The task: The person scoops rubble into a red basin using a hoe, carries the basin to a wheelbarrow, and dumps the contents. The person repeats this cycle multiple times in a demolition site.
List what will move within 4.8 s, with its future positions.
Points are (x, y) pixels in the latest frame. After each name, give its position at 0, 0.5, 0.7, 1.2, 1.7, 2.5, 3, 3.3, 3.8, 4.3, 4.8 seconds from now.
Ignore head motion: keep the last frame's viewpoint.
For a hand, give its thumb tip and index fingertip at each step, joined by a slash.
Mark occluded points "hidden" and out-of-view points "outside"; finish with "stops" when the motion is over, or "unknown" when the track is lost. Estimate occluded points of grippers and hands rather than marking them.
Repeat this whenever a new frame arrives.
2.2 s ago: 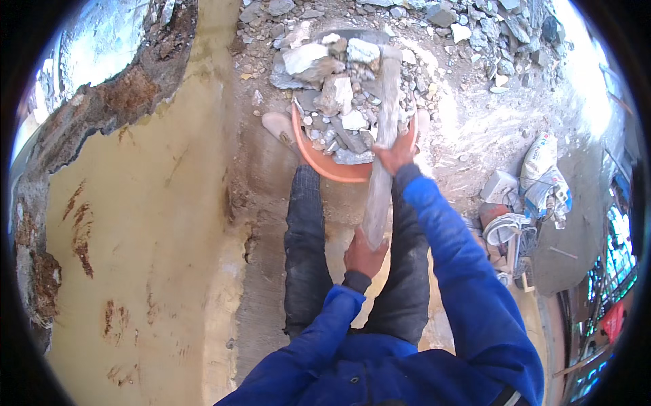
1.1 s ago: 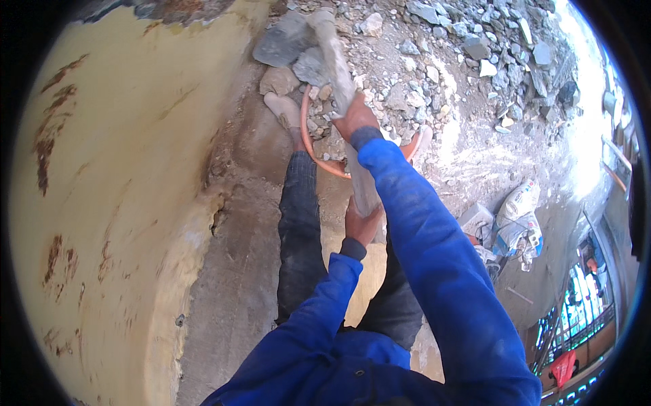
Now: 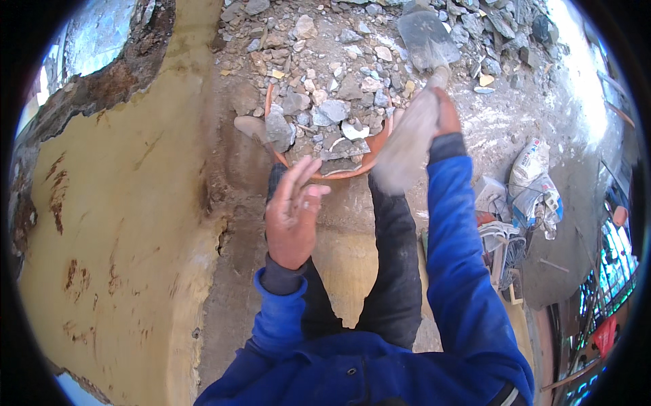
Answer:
wooden-handled hoe: (427, 101) (448, 117) (447, 101) (447, 101) (447, 101) (447, 101) (447, 101) (447, 101) (447, 101) hidden hidden
orange plastic basin: (329, 132) (329, 132) (329, 132) (331, 126) (331, 126) (333, 125) (330, 135) (336, 163) (370, 270) (515, 320) (601, 273)
load of broken concrete rubble: (328, 122) (328, 122) (328, 122) (324, 120) (326, 120) (328, 116) (328, 130) (342, 165) (374, 294) (513, 349) (605, 292)
left hand: (316, 186)/(308, 158) (322, 196)/(319, 187) (301, 172)/(302, 166) (263, 123)/(271, 123) (260, 115)/(271, 113) (266, 116)/(279, 116) (264, 128)/(274, 130) (264, 153)/(274, 144) (194, 309)/(240, 272) (554, 344)/(547, 297) unknown
right hand: (434, 86)/(422, 87) (471, 131)/(449, 115) (456, 138)/(440, 125) (410, 109)/(400, 111) (401, 105)/(396, 106) (395, 111)/(390, 113) (387, 137)/(384, 140) (403, 194)/(394, 192) (444, 330)/(428, 316) (503, 361)/(487, 354) (574, 316)/(569, 303)

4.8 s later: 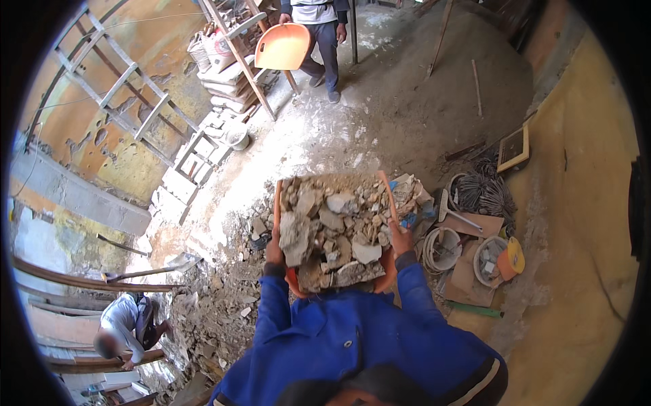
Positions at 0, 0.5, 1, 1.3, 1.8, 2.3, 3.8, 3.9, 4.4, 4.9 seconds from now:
orange plastic basin: (336, 233) (348, 120) (363, 56) (374, 36) (381, 23) (383, 13) (372, 3) (375, 2) stops
load of broken concrete rubble: (334, 233) (347, 123) (362, 60) (374, 40) (381, 26) (382, 16) (371, 5) (374, 4) (378, 2) (380, 4)
left hand: (274, 230)/(288, 231) (305, 109)/(308, 119) (333, 48)/(334, 59) (352, 24)/(354, 33) (363, 20)/(361, 28) (369, 6)/(368, 12) outside/(364, 2) outside/(368, 2) outside/(370, 1) outside/(372, 3)
right hand: (390, 222)/(390, 228) (391, 114)/(395, 123) (392, 53)/(397, 62) (399, 42)/(404, 47) (396, 18)/(400, 25) (397, 16)/(398, 19) (382, 4)/(382, 6) (384, 3)/(384, 5) stops

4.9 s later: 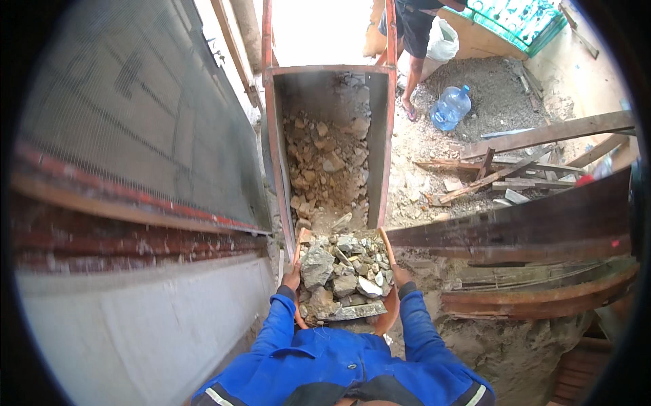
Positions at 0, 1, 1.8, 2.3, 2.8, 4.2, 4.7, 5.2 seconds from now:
orange plastic basin: (344, 279) (367, 235) outside outside outside outside outside outside
load of broken concrete rubble: (343, 274) (371, 151) hidden hidden hidden hidden hidden hidden
left hand: (299, 256)/(294, 270) (322, 201)/(319, 201) (384, 332)/(381, 325) outside outside outside outside outside
right hand: (393, 261)/(396, 267) (421, 245)/(421, 247) outside outside outside outside outside outside

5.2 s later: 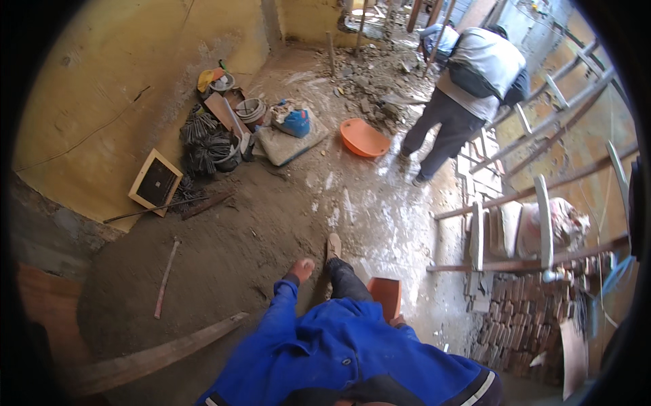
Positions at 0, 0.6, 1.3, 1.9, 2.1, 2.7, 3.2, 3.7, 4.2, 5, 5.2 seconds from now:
orange plastic basin: (384, 298) (363, 151) (371, 107) (344, 62) (343, 48) (325, 51) (305, 47) (316, 46) (307, 51) (305, 38) (303, 38)
left hand: (310, 266)/(310, 265) (284, 207)/(284, 212) (291, 79)/(291, 81) (285, 66)/(284, 71) (280, 43)/(280, 47) (262, 10)/(263, 11) (233, 5)/(233, 6) (234, 2)/(235, 7) (233, 5)/(235, 9) (267, 29)/(267, 30) (268, 32)/(268, 34)
right hand: (391, 320)/(399, 315) (382, 156)/(382, 147) (380, 110)/(382, 109) (351, 59)/(354, 59) (352, 46)/(354, 44) (324, 51)/(331, 51) (305, 47)/(310, 49) (321, 47)/(326, 47) (307, 52)/(311, 55) (303, 38)/(307, 41) (301, 37)/(307, 39)

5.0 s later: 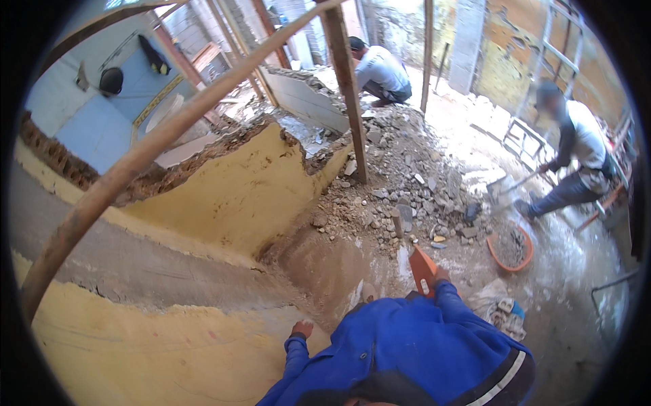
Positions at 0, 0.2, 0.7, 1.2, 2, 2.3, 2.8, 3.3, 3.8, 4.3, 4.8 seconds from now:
orange plastic basin: (423, 271) (433, 276) (439, 281) (409, 264) (424, 265) (413, 250) (402, 223) (398, 217) (398, 223) (375, 231) (393, 263)
left hand: (314, 324)/(311, 322) (309, 319)/(307, 318) (312, 329)/(310, 326) (282, 329)/(276, 321) (299, 322)/(295, 318) (299, 292)/(296, 288) (324, 248)/(321, 249) (316, 217)/(314, 218) (309, 236)/(311, 238) (260, 221)/(261, 223) (287, 222)/(289, 224)
right hand: (431, 278)/(439, 271) (436, 282)/(443, 271) (438, 292)/(443, 292) (424, 258)/(426, 254) (436, 272)/(440, 268) (427, 261)/(430, 254) (422, 236)/(426, 234) (411, 229)/(416, 228) (406, 233)/(411, 233) (373, 250)/(386, 247) (390, 275)/(396, 279)

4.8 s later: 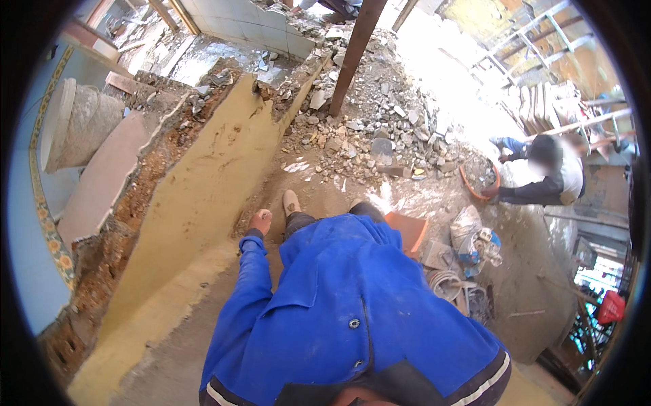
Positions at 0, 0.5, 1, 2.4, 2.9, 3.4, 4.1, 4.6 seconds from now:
orange plastic basin: (407, 232) (431, 217) (419, 204) (399, 126) (324, 193) (318, 204) (318, 198) (333, 190)
left hand: (269, 214)/(270, 213) (325, 235)/(325, 235) (298, 192)/(299, 192) (328, 154)/(326, 149) (314, 218)/(308, 221) (311, 219)/(305, 226) (312, 217)/(305, 219) (320, 205)/(317, 210)
right hand: (410, 247)/(413, 247) (443, 234)/(443, 235) (434, 223)/(434, 225) (448, 152)/(447, 147) (401, 161)/(410, 150) (398, 157)/(402, 156) (395, 151)/(398, 150) (399, 154)/(402, 153)

